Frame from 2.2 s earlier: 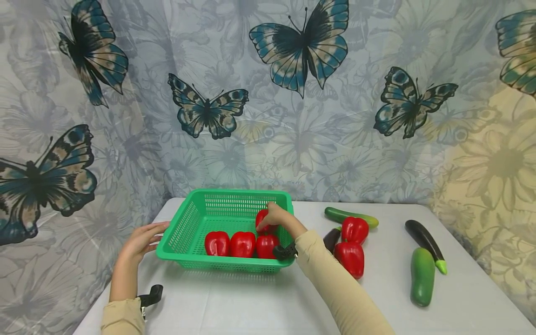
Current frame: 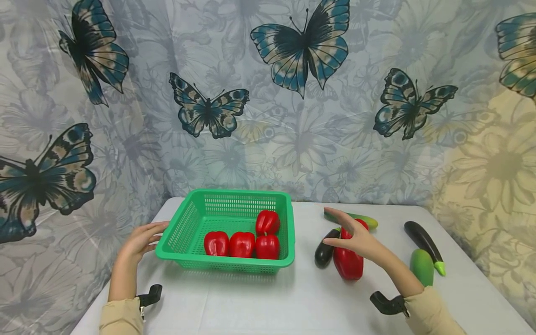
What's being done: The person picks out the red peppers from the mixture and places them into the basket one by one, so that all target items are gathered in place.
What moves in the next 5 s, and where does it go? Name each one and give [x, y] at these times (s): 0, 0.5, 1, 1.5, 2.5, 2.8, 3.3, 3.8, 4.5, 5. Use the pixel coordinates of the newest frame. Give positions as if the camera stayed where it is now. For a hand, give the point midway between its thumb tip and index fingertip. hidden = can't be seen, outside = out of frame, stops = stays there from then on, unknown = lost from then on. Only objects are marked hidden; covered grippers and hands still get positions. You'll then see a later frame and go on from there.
red bell pepper: [348, 262] [348, 262] [348, 262] [348, 262] [347, 261] [346, 261] [346, 255] [341, 242] [326, 222] [312, 211]
right hand: [333, 225] [355, 237] [359, 246] [356, 251] [355, 258] [355, 258] [357, 253] [351, 241] [337, 221] [323, 210]

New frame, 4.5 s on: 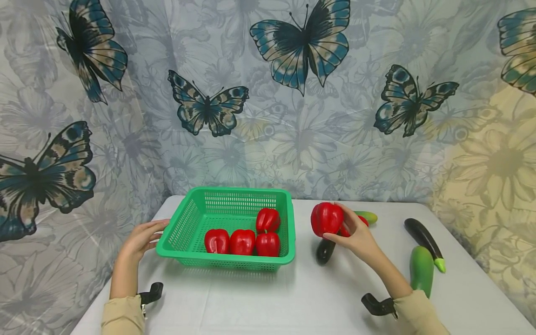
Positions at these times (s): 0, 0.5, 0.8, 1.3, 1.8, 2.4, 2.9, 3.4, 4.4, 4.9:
red bell pepper: [327, 220] [313, 209] [303, 203] [285, 193] [274, 187] [267, 185] [261, 186] [257, 189] [245, 204] [247, 209]
right hand: [337, 219] [323, 208] [314, 202] [295, 191] [284, 185] [276, 183] [269, 183] [264, 185] [251, 201] [252, 207]

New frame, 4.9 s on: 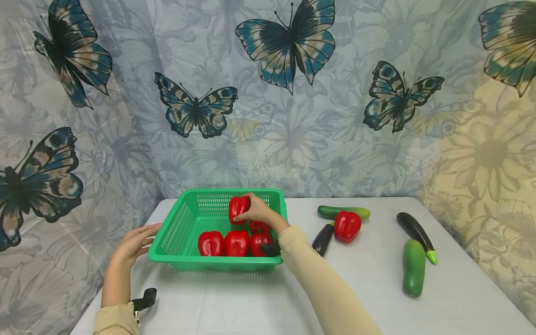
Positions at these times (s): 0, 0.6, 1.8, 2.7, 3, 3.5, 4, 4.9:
right hand: [245, 207] [246, 212] [246, 214] [254, 199] [265, 197] [294, 198] [325, 202] [354, 221]

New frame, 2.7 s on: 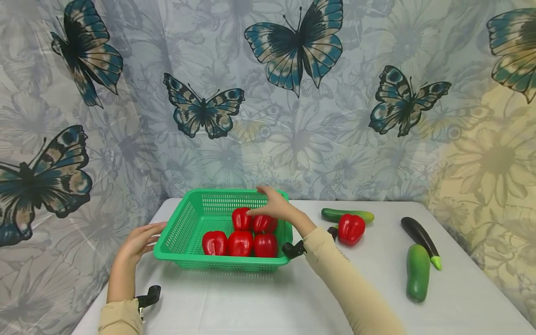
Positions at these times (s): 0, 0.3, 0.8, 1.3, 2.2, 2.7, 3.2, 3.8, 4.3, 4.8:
red bell pepper: [352, 229] [352, 229] [352, 229] [352, 229] [350, 227] [352, 227] [349, 218] [330, 205] [308, 196] [287, 192]
right hand: [258, 200] [270, 198] [298, 200] [330, 205] [358, 224] [362, 227] [358, 217] [341, 205] [317, 197] [295, 191]

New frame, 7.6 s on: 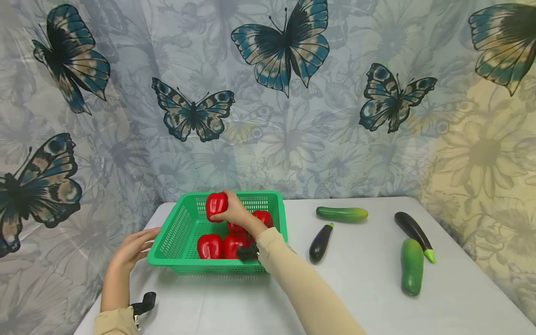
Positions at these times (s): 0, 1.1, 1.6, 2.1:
red bell pepper: [217, 207] [216, 221] stops
right hand: [223, 203] [222, 220] [223, 221] [224, 206]

